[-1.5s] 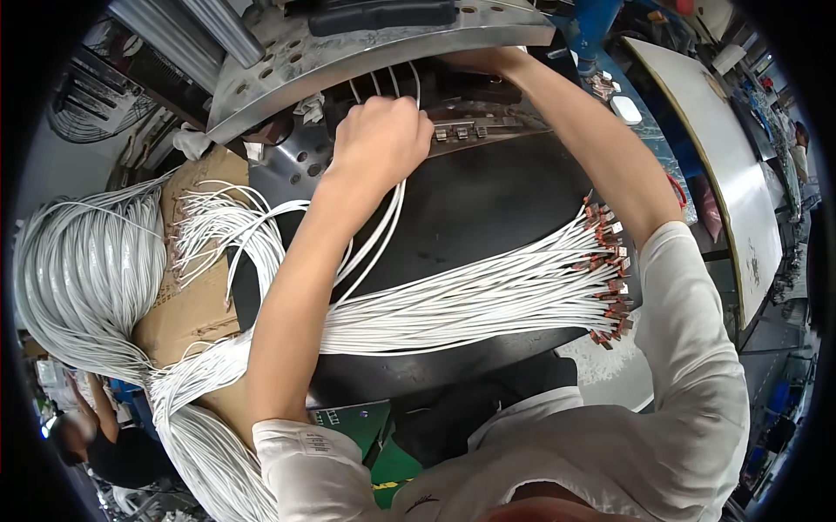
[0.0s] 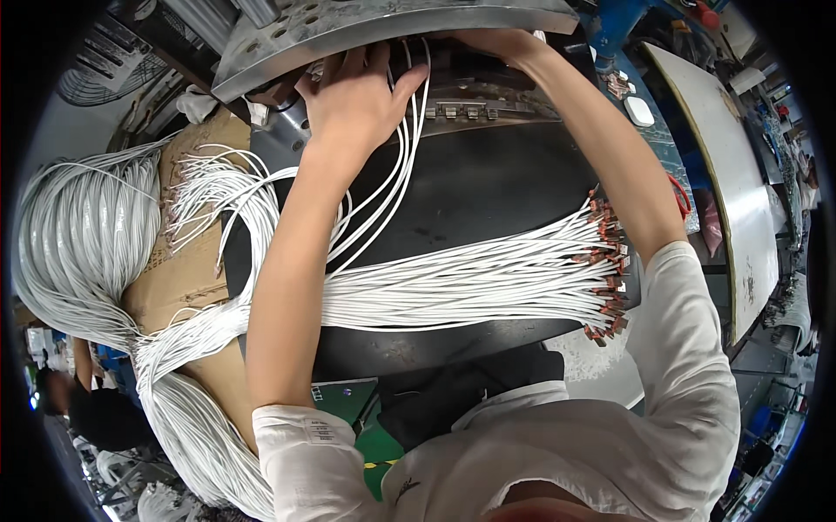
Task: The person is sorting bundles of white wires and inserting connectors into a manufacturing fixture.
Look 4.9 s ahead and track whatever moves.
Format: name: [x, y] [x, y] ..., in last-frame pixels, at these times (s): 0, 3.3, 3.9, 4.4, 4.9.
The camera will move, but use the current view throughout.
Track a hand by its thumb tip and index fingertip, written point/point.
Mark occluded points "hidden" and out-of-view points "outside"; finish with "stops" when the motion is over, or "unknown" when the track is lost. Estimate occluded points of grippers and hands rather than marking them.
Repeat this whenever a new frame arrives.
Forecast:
bunch of four white cables: [408, 150] [399, 170] stops

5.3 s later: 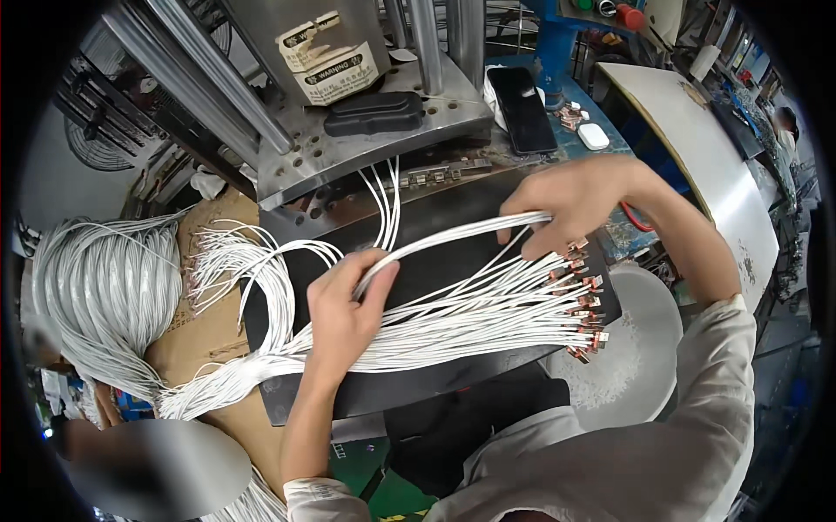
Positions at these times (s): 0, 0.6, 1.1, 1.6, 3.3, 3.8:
metal connector fixture bar: [431, 176] [431, 176] [446, 205] [433, 187] [456, 227] [485, 233]
bunch of four white cables: [438, 238] [523, 276] [458, 324] [464, 321] [489, 317] [503, 302]
left hand: [381, 264]/[376, 253] [558, 228]/[561, 244] [465, 247]/[473, 243] [472, 246]/[469, 243] [459, 239]/[451, 286] [479, 225]/[457, 251]
right hand: [514, 251]/[509, 239] [536, 144]/[506, 172] [473, 215]/[471, 192] [464, 194]/[459, 210] [481, 246]/[469, 227] unknown

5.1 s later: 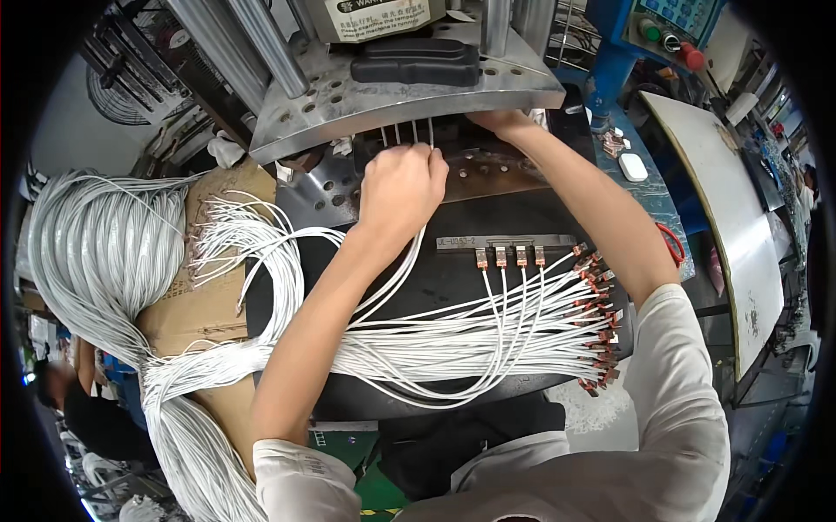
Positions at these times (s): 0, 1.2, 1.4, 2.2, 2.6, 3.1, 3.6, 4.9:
metal connector fixture bar: [506, 241] [465, 207] hidden hidden hidden hidden hidden hidden
bunch of four white cables: [512, 320] [494, 268] [446, 183] [424, 227] [431, 229] stops
left hand: [443, 152]/[422, 168] [553, 304]/[510, 286] [479, 178]/[463, 180] [451, 167]/[422, 152] [393, 470]/[434, 441] [372, 419]/[373, 409] [441, 475]/[444, 458] [492, 279]/[496, 295]
right hand: [458, 94]/[454, 84] [517, 193]/[500, 189] [468, 102]/[464, 92] [439, 127]/[444, 98] [538, 465]/[519, 455] [568, 386]/[539, 374] [506, 436]/[488, 423] [608, 202]/[587, 209]

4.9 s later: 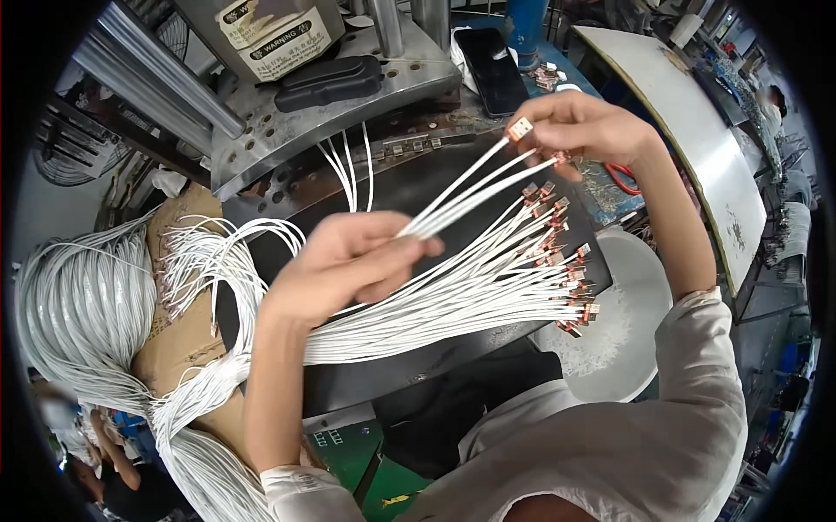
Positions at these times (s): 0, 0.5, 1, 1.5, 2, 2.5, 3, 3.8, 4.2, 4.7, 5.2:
metal connector fixture bar: hidden hidden hidden hidden hidden hidden hidden hidden hidden [378, 119] [397, 145]
metal connector fixture bar: [408, 142] [400, 145] [404, 146] [396, 159] [404, 176] [410, 195] [407, 184] [413, 187] stops
bunch of four white cables: [355, 189] [355, 189] [355, 189] [355, 189] [355, 189] [355, 189] [331, 168] [335, 168] [333, 160] [192, 290] hidden
bunch of four white cables: [438, 219] [423, 295] [434, 294] [437, 291] [439, 294] [449, 294] [465, 252] stops
left hand: [417, 241]/[431, 256] [438, 220]/[446, 218] [446, 227]/[432, 226] [440, 221]/[438, 223] [421, 210]/[431, 218] [428, 215]/[437, 233] [381, 169]/[357, 153] [377, 151]/[366, 163] [379, 144]/[363, 151] [182, 266]/[189, 265] [421, 299]/[395, 264]
right hand: [531, 131]/[514, 145] [422, 154]/[427, 122] [435, 154]/[436, 174] [433, 167]/[430, 181] [439, 205]/[429, 187] [444, 215]/[434, 191] [430, 196]/[416, 170] [419, 139]/[403, 106] [407, 66]/[398, 54] [432, 109]/[435, 97] [503, 170]/[492, 152]

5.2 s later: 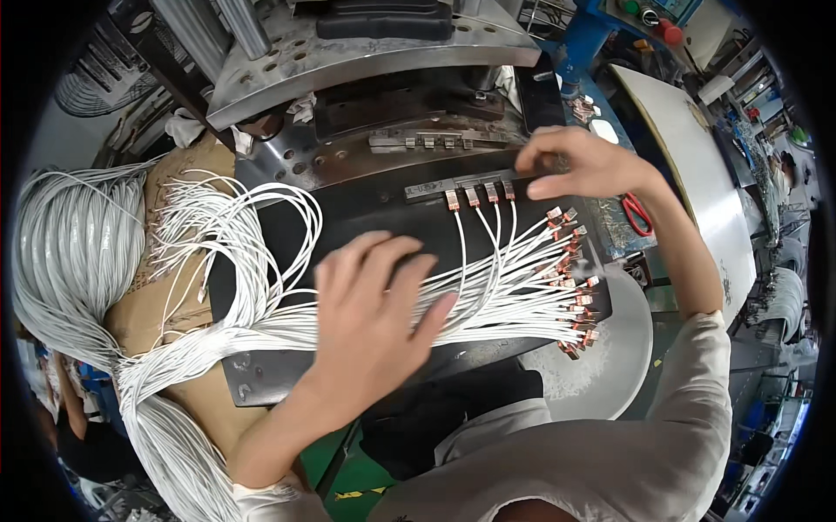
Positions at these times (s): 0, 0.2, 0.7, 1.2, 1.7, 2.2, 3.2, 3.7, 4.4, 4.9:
metal connector fixture bar: [435, 141] [435, 141] [435, 141] [435, 141] [435, 141] [435, 141] [435, 141] [435, 141] [435, 141] [445, 166]
bunch of four white cables: [492, 254] [476, 246] [376, 195] [366, 203] [379, 196] stops
bunch of four white cables: hidden hidden hidden hidden hidden hidden [398, 234] [422, 222] [492, 293] [452, 303]
left hand: [444, 299]/[427, 261] [524, 268]/[495, 228] [405, 120]/[390, 126] [402, 139]/[375, 114] [335, 406]/[346, 392] [341, 404]/[338, 386] [257, 247]/[251, 225] [299, 245]/[308, 238] [541, 208]/[548, 219] [467, 233]/[469, 225]
right hand: [536, 190]/[527, 170] [514, 179]/[505, 165] [423, 62]/[428, 49] [424, 101]/[412, 74] [516, 376]/[514, 354] [537, 345]/[505, 337] [483, 279]/[459, 250] [509, 282]/[501, 276] [507, 144]/[466, 196] [478, 187]/[478, 167]

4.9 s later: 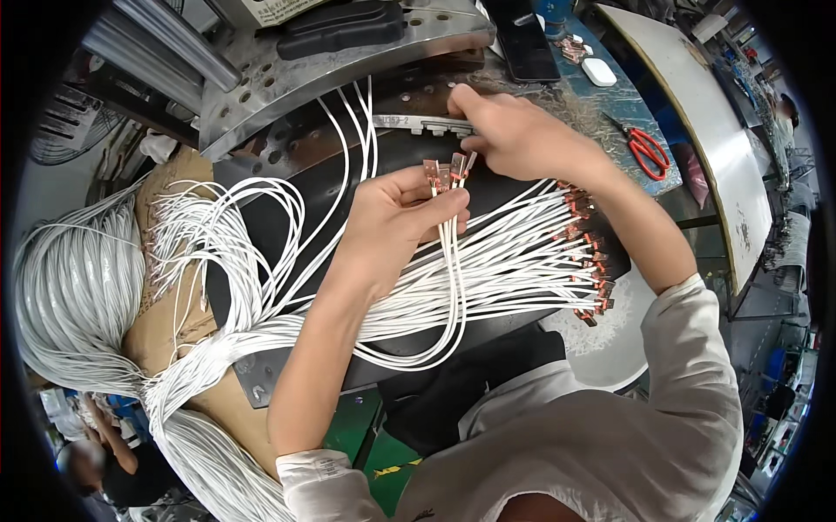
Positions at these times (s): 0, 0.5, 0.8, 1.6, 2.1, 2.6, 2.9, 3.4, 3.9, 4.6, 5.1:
metal connector fixture bar: [431, 125] [413, 124] [416, 118] [442, 157] [452, 139] [453, 137] [453, 137] [453, 137] [453, 137] [384, 74] hidden
bunch of four white cables: [358, 170] [358, 170] [358, 170] [358, 170] [358, 170] [334, 136] [338, 144] [358, 202] [246, 192] hidden hidden
bunch of four white cables: [453, 274] [457, 270] [457, 261] [472, 264] [493, 228] [487, 215] [487, 215] [487, 215] [487, 215] [428, 159] [363, 179]
left hand: [461, 195]/[463, 186] [468, 196]/[465, 188] [462, 187]/[460, 186] [454, 181]/[456, 203] [425, 136]/[400, 132] [366, 131]/[354, 146] [372, 139]/[360, 150] [392, 215]/[380, 233] [231, 184]/[210, 168] [490, 170]/[451, 174] [372, 88]/[354, 105]
right hand: [470, 144]/[467, 122] [453, 131]/[444, 146] [459, 130]/[448, 139] [473, 196]/[449, 155] [472, 145]/[459, 125] [474, 117]/[465, 100] [421, 51]/[414, 39] [399, 31]/[395, 13] [427, 82]/[427, 70] [424, 58]/[410, 52] [393, 21]/[392, 12]

